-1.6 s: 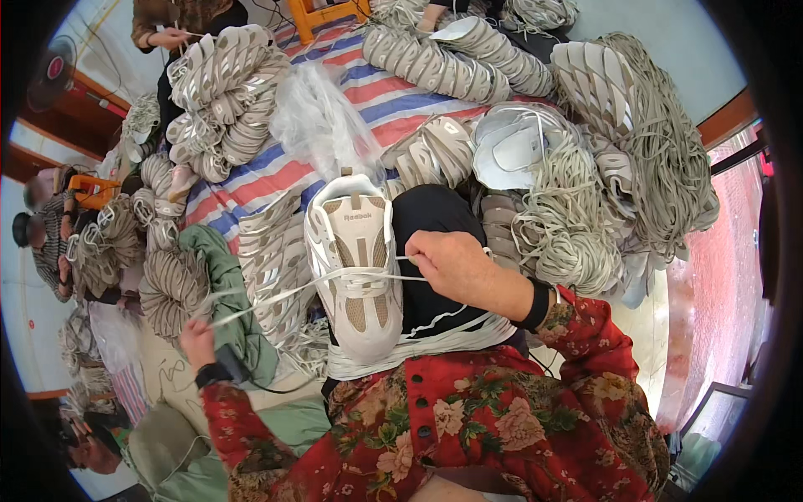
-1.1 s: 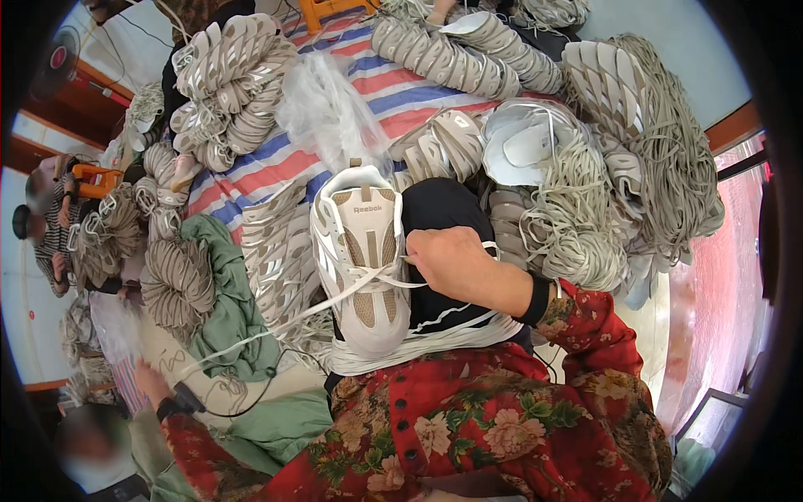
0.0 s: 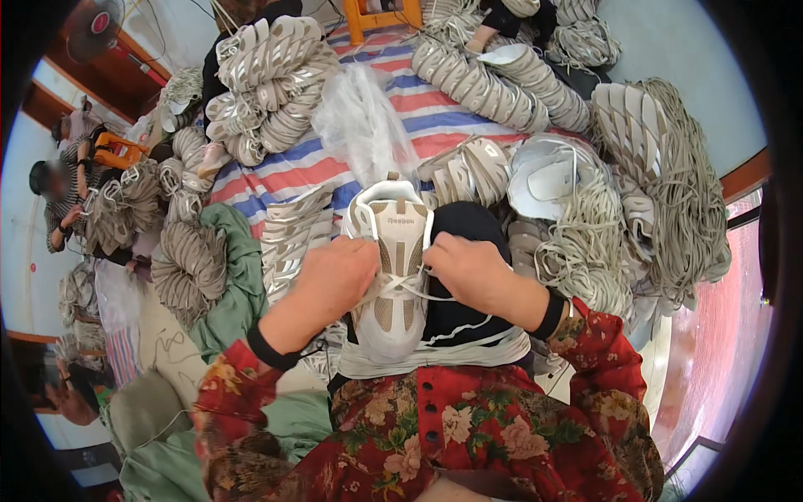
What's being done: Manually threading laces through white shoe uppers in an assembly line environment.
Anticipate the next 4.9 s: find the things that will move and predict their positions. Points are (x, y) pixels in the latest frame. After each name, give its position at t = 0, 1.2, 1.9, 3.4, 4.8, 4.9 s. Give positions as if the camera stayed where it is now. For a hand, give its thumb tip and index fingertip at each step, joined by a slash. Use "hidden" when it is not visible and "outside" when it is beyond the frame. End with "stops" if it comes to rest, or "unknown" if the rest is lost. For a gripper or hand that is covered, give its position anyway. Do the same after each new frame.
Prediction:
white and beige shoe upper: (391, 269) (389, 289) (386, 270) stops
white flat shoelace: (399, 285) (391, 291) (392, 265) stops
left hand: (368, 269)/(368, 262) (386, 232)/(395, 225) (165, 251)/(164, 242) (369, 266)/(357, 262) (266, 214)/(271, 214) (263, 216)/(268, 216)
right hand: (436, 272)/(436, 269) (391, 234)/(378, 263) (684, 196)/(681, 194) (507, 208)/(502, 208) (434, 265)/(426, 257) (428, 272)/(422, 262)

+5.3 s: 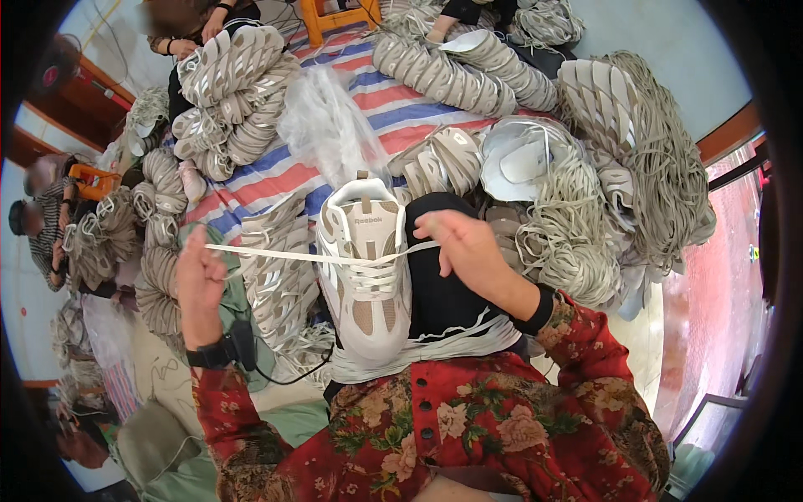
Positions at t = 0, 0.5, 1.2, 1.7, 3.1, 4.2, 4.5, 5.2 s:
white flat shoelace: (369, 265) (372, 273) (373, 274) (371, 277) (371, 277) (376, 279) (373, 278) (371, 275)
left hand: (192, 231)/(196, 238) (260, 279)/(267, 291) (344, 271)/(340, 268) (320, 266)/(328, 258) (340, 265)/(353, 239) (348, 245)/(344, 237) (349, 250)/(351, 243) (347, 257)/(347, 257)
right hand: (429, 229)/(422, 229) (514, 243)/(516, 245) (417, 260)/(419, 258) (407, 269)/(409, 264) (413, 258)/(407, 249) (392, 201)/(396, 198) (386, 235)/(383, 237) (392, 242)/(392, 241)

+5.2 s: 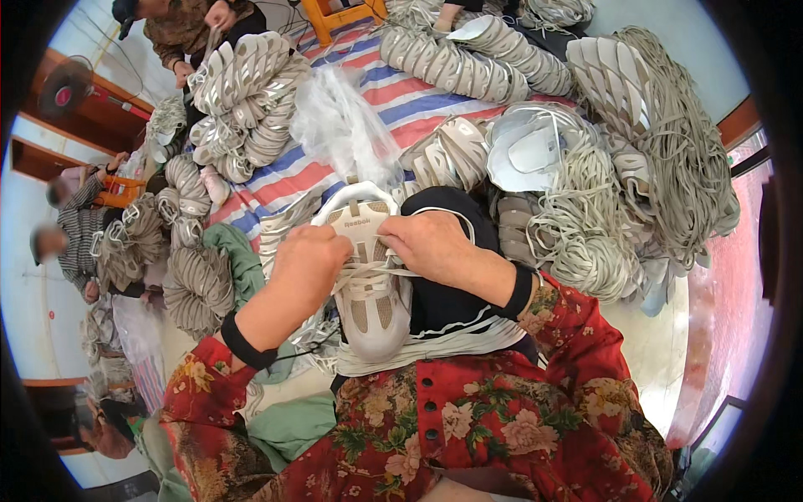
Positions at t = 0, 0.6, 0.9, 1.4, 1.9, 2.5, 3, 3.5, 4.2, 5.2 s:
white and beige shoe upper: (369, 270) (369, 273) (370, 268) (373, 273) (380, 290) (381, 279) (369, 265) stops
white flat shoelace: (370, 272) (370, 275) (372, 273) (379, 276) (405, 267) (398, 264) (379, 270) (375, 273) (374, 273) (369, 270)
left hand: (347, 256)/(347, 255) (337, 257)/(341, 251) (351, 251)/(355, 244) (355, 250)/(365, 224) (374, 256)/(375, 250) (378, 248)/(381, 235) (461, 350)/(463, 344) (353, 249)/(348, 243) (348, 249)/(344, 250) (349, 260)/(332, 267)
right hand: (391, 241)/(392, 239) (388, 243)/(393, 242) (391, 237)/(395, 235) (405, 223)/(395, 214) (407, 210)/(402, 203) (393, 218)/(393, 223) (389, 225)/(396, 222) (385, 243)/(394, 240) (381, 241)/(386, 238) (382, 269)/(402, 262)

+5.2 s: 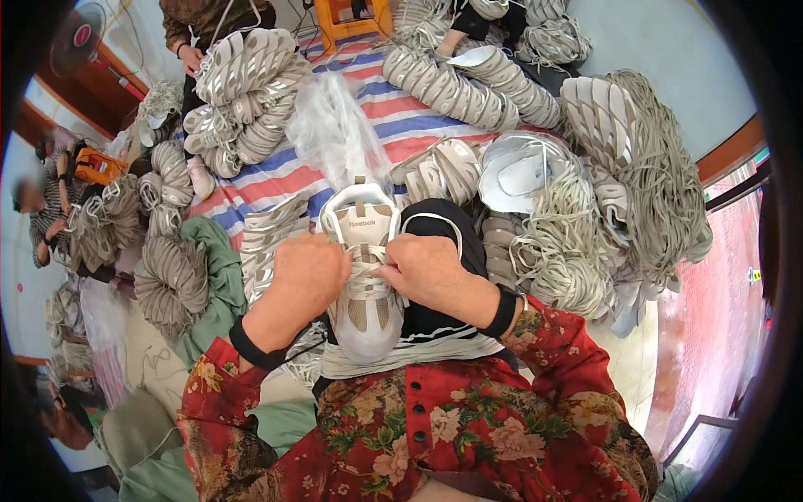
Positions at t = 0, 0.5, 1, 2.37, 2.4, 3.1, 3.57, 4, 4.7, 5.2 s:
left hand: (347, 258)/(328, 264) (243, 216)/(275, 205) (147, 262)/(151, 253) (351, 254)/(338, 266) (355, 254)/(339, 265) (325, 259)/(320, 262) (323, 238)/(319, 232) (254, 215)/(250, 209) (254, 276)/(255, 271) (318, 250)/(321, 239)
right hand: (379, 270)/(398, 265) (443, 259)/(450, 274) (597, 183)/(597, 202) (473, 219)/(485, 226) (477, 220)/(489, 227) (388, 282)/(399, 275) (420, 252)/(416, 244) (412, 263)/(418, 268) (467, 280)/(473, 286) (414, 241)/(416, 240)

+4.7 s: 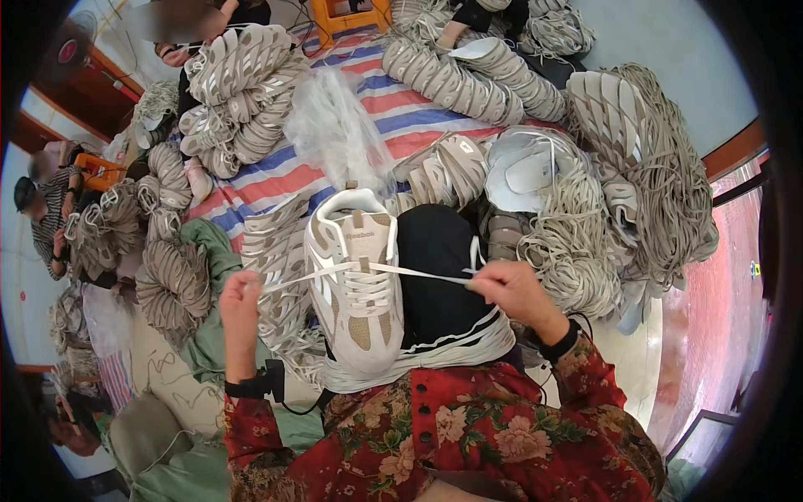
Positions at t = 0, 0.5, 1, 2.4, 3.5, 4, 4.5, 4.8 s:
white and beige shoe upper: (358, 279) (358, 279) (358, 279) (372, 284) (373, 289) (374, 291) (373, 275) (371, 273)
white flat shoelace: (365, 276) (371, 271) (368, 273) (374, 280) (384, 281) (401, 261) (371, 272) (369, 271)
left hand: (255, 284)/(256, 279) (320, 259)/(323, 247) (327, 273)/(333, 284) (340, 277)/(343, 261) (378, 263)/(385, 258) (396, 282)/(389, 271) (342, 256)/(345, 240) (332, 269)/(337, 253)
right hand: (474, 286)/(480, 291) (420, 248)/(422, 246) (406, 258)/(412, 257) (414, 263)/(408, 257) (406, 228)/(410, 219) (448, 114)/(450, 124) (604, 90)/(596, 88) (394, 228)/(393, 223)

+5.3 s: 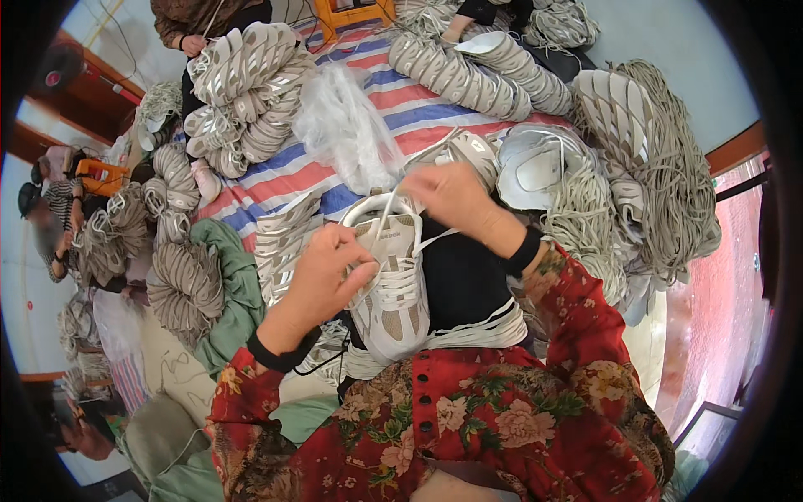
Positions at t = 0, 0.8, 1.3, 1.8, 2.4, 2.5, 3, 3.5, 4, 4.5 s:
left hand: (369, 271)/(364, 262) (437, 213)/(440, 200) (257, 175)/(271, 162) (184, 204)/(184, 183) (127, 265)/(121, 254) (130, 284)/(128, 274) (327, 257)/(333, 252) (336, 253)/(345, 252) (357, 266)/(359, 270) (364, 253)/(358, 257)

